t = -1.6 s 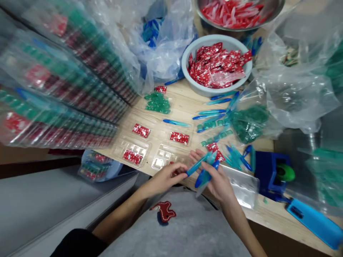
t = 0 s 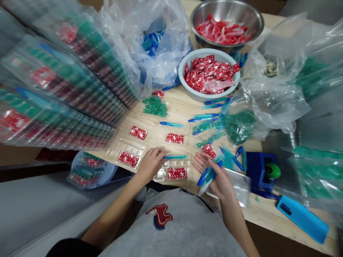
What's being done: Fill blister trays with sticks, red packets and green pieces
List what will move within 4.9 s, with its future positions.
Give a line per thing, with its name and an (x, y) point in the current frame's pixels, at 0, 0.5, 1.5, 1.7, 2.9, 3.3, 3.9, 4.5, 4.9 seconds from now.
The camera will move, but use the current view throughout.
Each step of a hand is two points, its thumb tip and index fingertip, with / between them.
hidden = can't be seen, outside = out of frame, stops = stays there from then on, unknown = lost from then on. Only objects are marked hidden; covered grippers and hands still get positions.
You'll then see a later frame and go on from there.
blue and teal stick: hidden (198, 160) (139, 118) stops
blue and teal stick: hidden (201, 169) (188, 165) (190, 164) (128, 140) stops
clear blister tray with red packet: (174, 169) (174, 169) (174, 169) (174, 169) (171, 167) (172, 164) (172, 161) stops
clear strip of green pieces: (211, 140) (211, 140) (211, 140) (211, 140) (211, 140) (211, 140) (211, 140) (211, 160) (171, 159)
left hand: (165, 157)/(167, 155) (185, 165)/(188, 162) (169, 158)/(175, 154) (183, 172)/(188, 164) (127, 138)/(122, 133) (161, 136)/(192, 143) (206, 143)/(208, 145) (186, 177)/(194, 175) (151, 166)/(151, 159)
right hand: (208, 157)/(202, 154) (197, 155)/(193, 147) (204, 143)/(188, 143) (197, 149)/(181, 144) (187, 178)/(182, 165) (159, 166)/(161, 141) (231, 164)/(225, 159) (198, 154)/(187, 153) (187, 161)/(187, 159)

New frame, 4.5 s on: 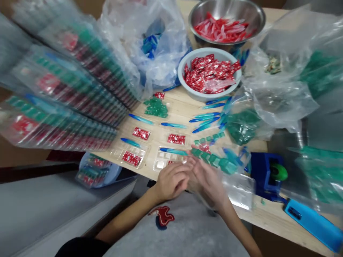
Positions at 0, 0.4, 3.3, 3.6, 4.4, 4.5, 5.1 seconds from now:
clear strip of green pieces: (213, 161) (173, 160) (213, 134) stops
bunch of small beige-green packets: hidden hidden (288, 49) (342, 35) (211, 157) stops
left hand: (186, 178)/(194, 176) (152, 166)/(152, 159) unknown
right hand: (198, 155)/(187, 154) (188, 162)/(188, 160) (276, 43)/(278, 42) (324, 42)/(331, 46) (213, 167)/(218, 157) (213, 168)/(218, 156) (208, 162)/(208, 154)

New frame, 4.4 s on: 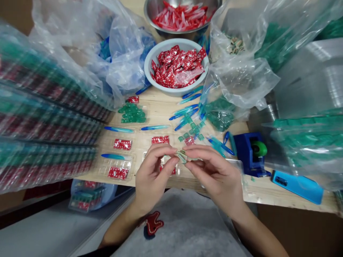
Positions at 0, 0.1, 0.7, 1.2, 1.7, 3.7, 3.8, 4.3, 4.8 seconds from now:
bunch of small beige-green packets: (182, 156) (183, 157) (183, 155) (183, 158) (183, 163) (162, 161) (162, 162) (136, 168) (148, 170)
left hand: (176, 158)/(176, 153) (176, 161)/(178, 155) (175, 157)/(190, 145) (174, 160)/(179, 156) (174, 163)/(176, 161) (159, 161)/(159, 157) (159, 161)/(160, 157) (137, 167)/(133, 165) (146, 173)/(146, 169)
right hand: (187, 165)/(184, 155) (187, 166)/(184, 155) (184, 160)/(183, 152) (184, 166)/(185, 156) (185, 167)/(189, 157) (174, 177)/(159, 174) (174, 177)/(155, 174) (190, 160)/(187, 151) (178, 163)/(177, 159)

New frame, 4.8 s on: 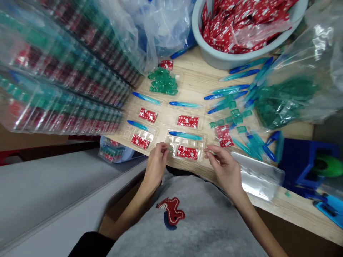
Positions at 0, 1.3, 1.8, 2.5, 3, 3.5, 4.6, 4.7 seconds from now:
bunch of small beige-green packets: hidden hidden outside hidden (294, 131) (282, 140) (272, 139) (272, 140)

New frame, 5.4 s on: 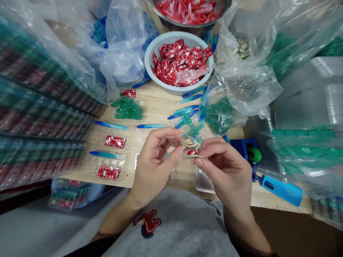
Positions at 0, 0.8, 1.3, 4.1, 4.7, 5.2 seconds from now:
bunch of small beige-green packets: (189, 143) (125, 142) (128, 138) (135, 147) stops
bunch of small beige-green packets: hidden hidden hidden outside (191, 144) (185, 147)
left hand: (183, 146)/(179, 135) (136, 145)/(134, 143) (136, 143)/(139, 140) (138, 141)/(140, 137) (178, 145)/(183, 139) (172, 143)/(177, 138)
right hand: (191, 157)/(199, 158) (176, 153)/(177, 149) (184, 151)/(184, 145) outside (185, 149)/(190, 139) (193, 150)/(193, 147)

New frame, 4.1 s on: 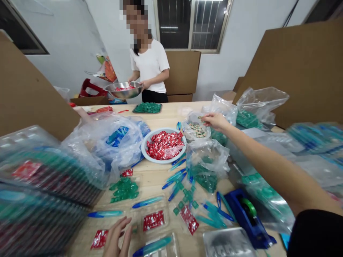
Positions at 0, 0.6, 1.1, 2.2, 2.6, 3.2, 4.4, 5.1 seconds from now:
bunch of small beige-green packets: (202, 118) (172, 210) (171, 214) (166, 216) (171, 221) (173, 229) (173, 230) (167, 239)
left hand: (132, 225)/(132, 220) (165, 214)/(167, 208) (162, 214)/(165, 209) (155, 212)/(162, 205) (166, 226)/(167, 212) (170, 235)/(171, 232) (170, 236)/(171, 231) (165, 240)/(163, 233)
right hand: (197, 118)/(199, 119) (168, 215)/(172, 206) (176, 215)/(174, 212) (167, 226)/(167, 216) (171, 231)/(171, 220) (174, 230)/(173, 224) (175, 227)/(173, 224) (176, 222)/(172, 218)

